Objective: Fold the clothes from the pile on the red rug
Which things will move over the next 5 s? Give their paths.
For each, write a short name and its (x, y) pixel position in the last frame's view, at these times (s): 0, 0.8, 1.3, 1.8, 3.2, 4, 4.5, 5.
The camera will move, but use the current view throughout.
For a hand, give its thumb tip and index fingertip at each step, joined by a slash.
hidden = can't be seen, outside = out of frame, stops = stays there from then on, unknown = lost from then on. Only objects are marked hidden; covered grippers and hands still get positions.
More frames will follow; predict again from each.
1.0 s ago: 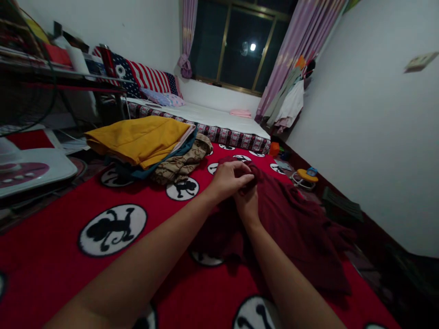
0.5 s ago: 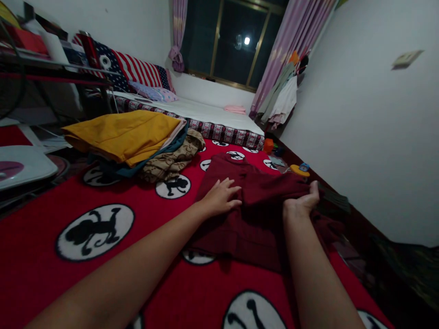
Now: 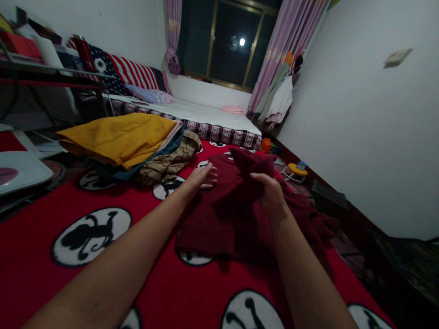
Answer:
maroon sweatshirt: (244, 208) (244, 209) (247, 211) (237, 209) (247, 197) (241, 213) stops
left hand: (214, 162)/(217, 170) (219, 186)/(218, 186) (239, 211)/(241, 212) (206, 170)/(206, 172) (220, 188)/(220, 182) (212, 181)/(217, 177) (216, 186)/(222, 185) (230, 196)/(230, 185)

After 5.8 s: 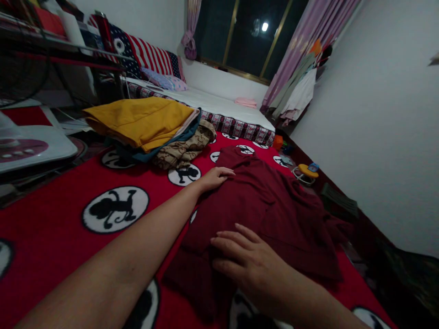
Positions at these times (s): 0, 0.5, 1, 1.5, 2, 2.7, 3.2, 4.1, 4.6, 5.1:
maroon sweatshirt: (261, 208) (255, 204) (257, 204) (257, 204) (253, 207) (251, 211) (250, 209) (255, 208) (255, 205) (250, 205)
left hand: (228, 178)/(237, 178) (221, 155)/(231, 164) (235, 182)/(235, 171) (226, 186)/(227, 182) (235, 182)/(234, 175) (245, 185)/(249, 182) (243, 192)/(245, 182) (247, 197)/(245, 184) (246, 197)/(238, 177) (246, 196)/(232, 176)
right hand: (230, 277)/(210, 272) (266, 178)/(264, 180) (257, 187)/(258, 182) (261, 189)/(260, 183) (256, 192)/(254, 185) (249, 193)/(245, 182) (252, 193)/(248, 193) (251, 198)/(246, 186) (230, 170)/(226, 164) (228, 159)/(227, 158)

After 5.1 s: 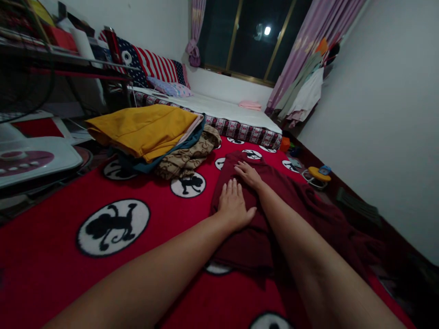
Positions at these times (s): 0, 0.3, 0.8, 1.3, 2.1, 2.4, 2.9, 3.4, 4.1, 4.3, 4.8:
maroon sweatshirt: (261, 218) (265, 219) (276, 219) (283, 220) (274, 217) (269, 215) (268, 215) (251, 211) (252, 212) stops
left hand: (256, 208)/(240, 185) (255, 208)/(239, 184) (255, 207)/(240, 184) (265, 205)/(268, 201) (246, 196)/(254, 185) (246, 189)/(250, 186) (243, 131)/(247, 131) (226, 176)/(231, 177) (244, 187)/(245, 180) (238, 184)/(235, 167) (235, 182)/(230, 168)
right hand: (234, 166)/(233, 165) (259, 206)/(254, 193) unknown

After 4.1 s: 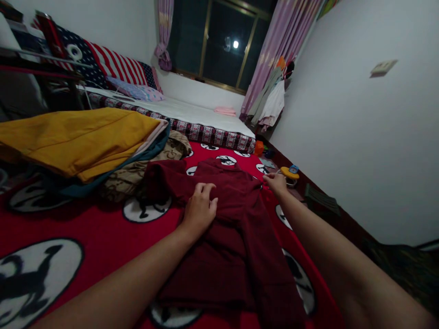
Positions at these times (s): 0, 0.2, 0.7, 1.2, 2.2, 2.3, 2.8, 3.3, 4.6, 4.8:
maroon sweatshirt: (228, 224) (227, 226) (226, 227) (227, 229) (227, 231) (231, 234) (225, 225) (221, 227) (217, 229) (223, 229)
left hand: (216, 198)/(216, 190) (209, 195)/(205, 176) (206, 194)/(201, 178) (206, 194)/(207, 190) (232, 221)/(228, 224) (234, 234)/(232, 236) (204, 223)/(202, 216) (183, 207)/(180, 206) (246, 189)/(251, 185) (251, 184)/(252, 175)
right hand: (263, 177)/(262, 179) (252, 178)/(257, 180) (256, 179)/(250, 173) (251, 176)/(247, 175) (276, 261)/(269, 259) (284, 242)/(275, 242) (286, 247)/(272, 238) (270, 267)/(256, 253) (242, 237)/(235, 236) (242, 240)/(235, 237)

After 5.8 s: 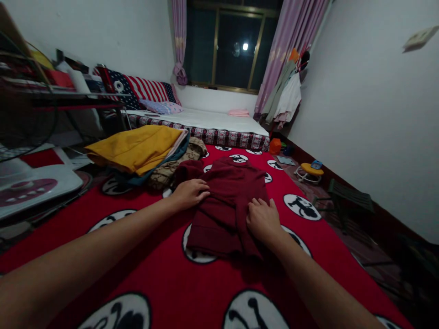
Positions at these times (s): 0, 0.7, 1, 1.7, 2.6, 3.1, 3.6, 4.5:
maroon sweatshirt: (228, 206) (227, 207) (234, 214) (236, 207) (237, 208) (238, 212) (240, 210) (237, 207)
left hand: (207, 191)/(209, 188) (197, 131)/(204, 132) (240, 190)/(254, 173) (213, 189)/(216, 187) (215, 192)/(224, 186) (226, 196)/(231, 197) (230, 198)/(235, 201) (221, 194)/(228, 190)
right hand: (248, 210)/(246, 207) (241, 195)/(239, 187) (271, 190)/(267, 185) (280, 193)/(274, 193) (259, 165)/(258, 169) (229, 170)/(231, 166) (239, 156)/(240, 158) (273, 213)/(265, 200)

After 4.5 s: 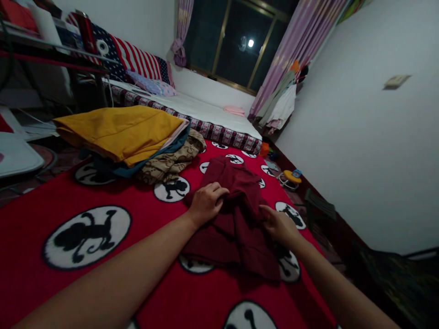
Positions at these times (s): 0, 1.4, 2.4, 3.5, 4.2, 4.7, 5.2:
left hand: (221, 198)/(229, 194) (234, 222)/(239, 205) (199, 193)/(193, 191) (208, 182)/(208, 180) (211, 192)/(206, 191) (229, 191)/(224, 187) (226, 213)/(223, 205)
right hand: (268, 221)/(261, 207) (240, 202)/(240, 191) (232, 208)/(241, 185) unknown

